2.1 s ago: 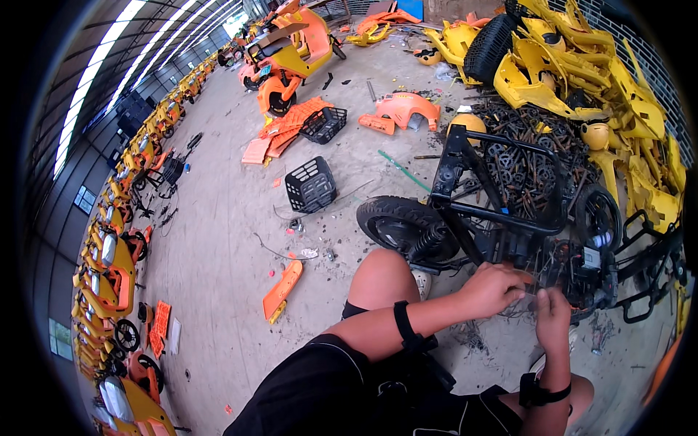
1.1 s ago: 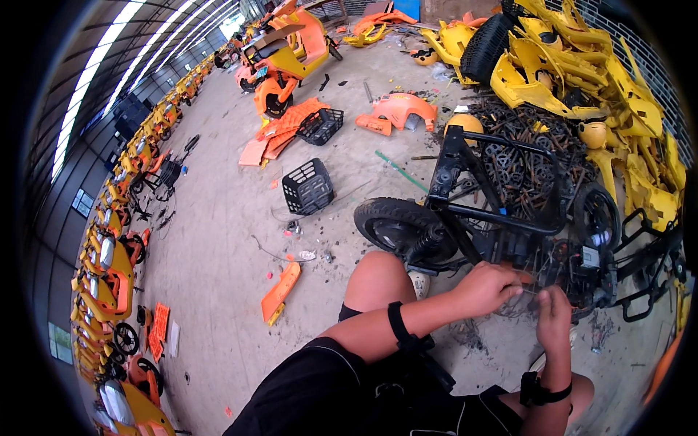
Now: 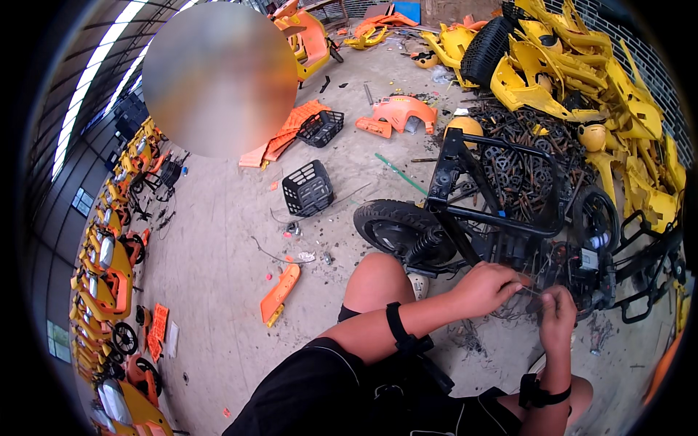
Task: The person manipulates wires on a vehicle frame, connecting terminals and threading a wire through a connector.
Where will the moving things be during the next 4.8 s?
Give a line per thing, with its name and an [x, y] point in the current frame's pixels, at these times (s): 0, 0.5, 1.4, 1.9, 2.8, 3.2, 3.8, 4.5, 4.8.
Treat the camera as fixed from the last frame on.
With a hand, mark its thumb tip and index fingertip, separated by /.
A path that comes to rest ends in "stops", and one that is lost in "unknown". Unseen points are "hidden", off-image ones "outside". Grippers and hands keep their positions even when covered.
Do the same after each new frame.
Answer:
thin dark wire: [532, 291] [534, 286] [513, 290] [521, 294] [527, 292] stops
left hand: [519, 289]/[516, 285] [516, 287]/[515, 283] [505, 288]/[508, 284] [511, 297]/[511, 290] [521, 296]/[517, 295] stops
right hand: [546, 294]/[548, 300] [552, 286]/[542, 307] [517, 297]/[522, 292] [529, 290]/[523, 304] [528, 298]/[531, 296] [536, 295]/[533, 305] [537, 293]/[533, 310] [531, 298]/[533, 294] [531, 302]/[535, 300]

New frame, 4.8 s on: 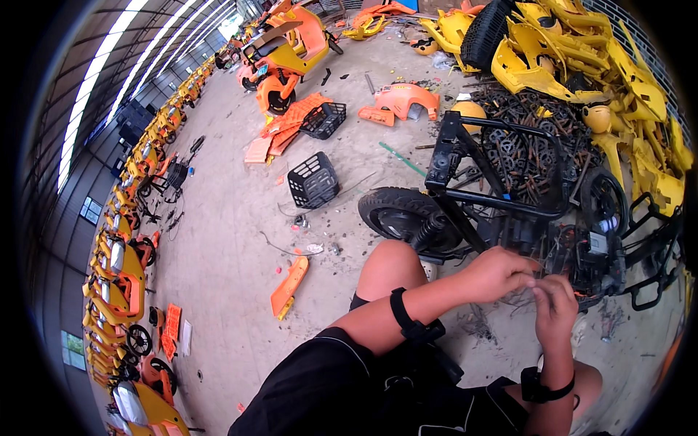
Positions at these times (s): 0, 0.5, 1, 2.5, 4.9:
thin dark wire: [537, 278] [541, 279] [542, 279] [524, 273] [535, 247]
left hand: [530, 282]/[526, 280] [534, 289]/[528, 282] [529, 287]/[523, 283] [517, 267]/[517, 264] [524, 252]/[527, 243]
right hand: [538, 288]/[541, 285] [545, 283]/[542, 294] [546, 279]/[538, 297] [565, 269]/[546, 270] [528, 254]/[530, 249]

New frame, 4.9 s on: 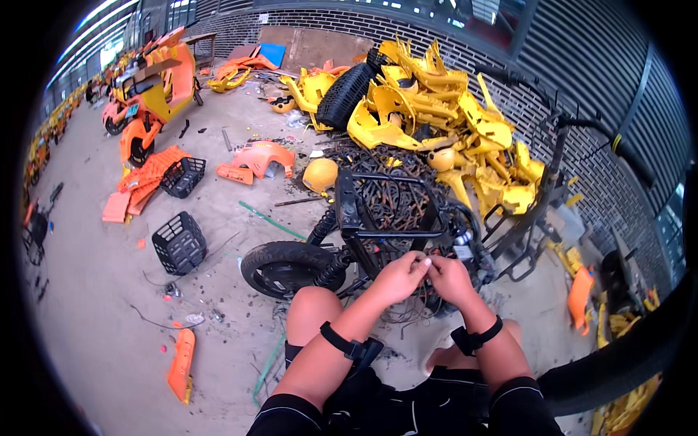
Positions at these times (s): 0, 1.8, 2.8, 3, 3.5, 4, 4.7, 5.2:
thin dark wire: [428, 259] [436, 267] [418, 277] [421, 276] [427, 263] [427, 259] [441, 269] [443, 274]
left hand: [422, 264]/[419, 260] [431, 268]/[436, 262] [416, 278]/[413, 284] [417, 280]/[415, 286] [415, 257]/[417, 263] [407, 251]/[407, 255] [369, 252]/[362, 262] [367, 288]/[364, 291]
right hand: [424, 266]/[422, 263] [441, 270]/[447, 251] [428, 275]/[425, 255] [446, 266]/[437, 257] [459, 265]/[449, 256] [465, 258]/[452, 254] [494, 259]/[491, 256] [518, 254]/[503, 247]

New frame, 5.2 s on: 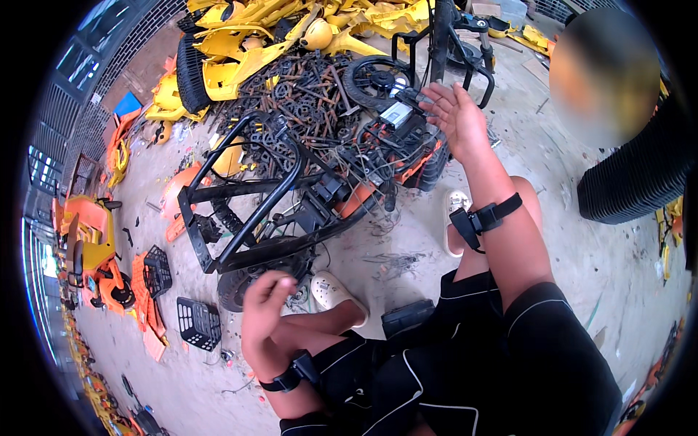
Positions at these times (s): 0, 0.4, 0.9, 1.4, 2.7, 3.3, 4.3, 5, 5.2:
thin dark wire: [358, 198] [343, 193] [322, 206] [325, 205] [372, 166] [364, 171] [362, 165] [371, 168] [376, 166]
left hand: [287, 286]/[290, 287] [313, 268]/[301, 247] [329, 210]/[323, 196] [330, 208]/[334, 208] [359, 218]/[361, 223] [347, 220]/[344, 226] [323, 218]/[320, 220] [315, 241]/[322, 243] [311, 245]/[317, 246]
right hand: [454, 85]/[427, 87] [406, 106]/[367, 113] [323, 226]/[307, 184] [326, 228]/[312, 187] [406, 97]/[389, 88] [406, 107]/[395, 87] [429, 91]/[417, 72] [443, 71]/[427, 62] [455, 61]/[439, 53]

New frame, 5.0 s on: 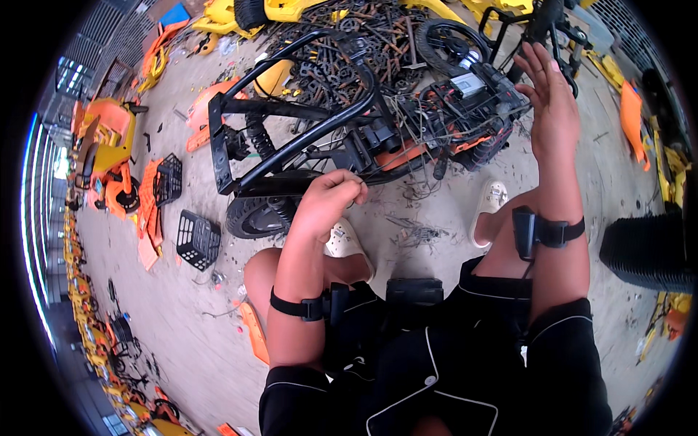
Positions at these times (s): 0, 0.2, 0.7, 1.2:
thin dark wire: [447, 129] [452, 129] [459, 152] [460, 156]
left hand: [355, 187]/[362, 191] [350, 190]/[356, 192] [346, 200]/[351, 202] [344, 201]/[349, 206]
right hand: [553, 64]/[535, 47] [565, 60]/[546, 45] [590, 79]/[573, 65] [591, 85]/[575, 73]

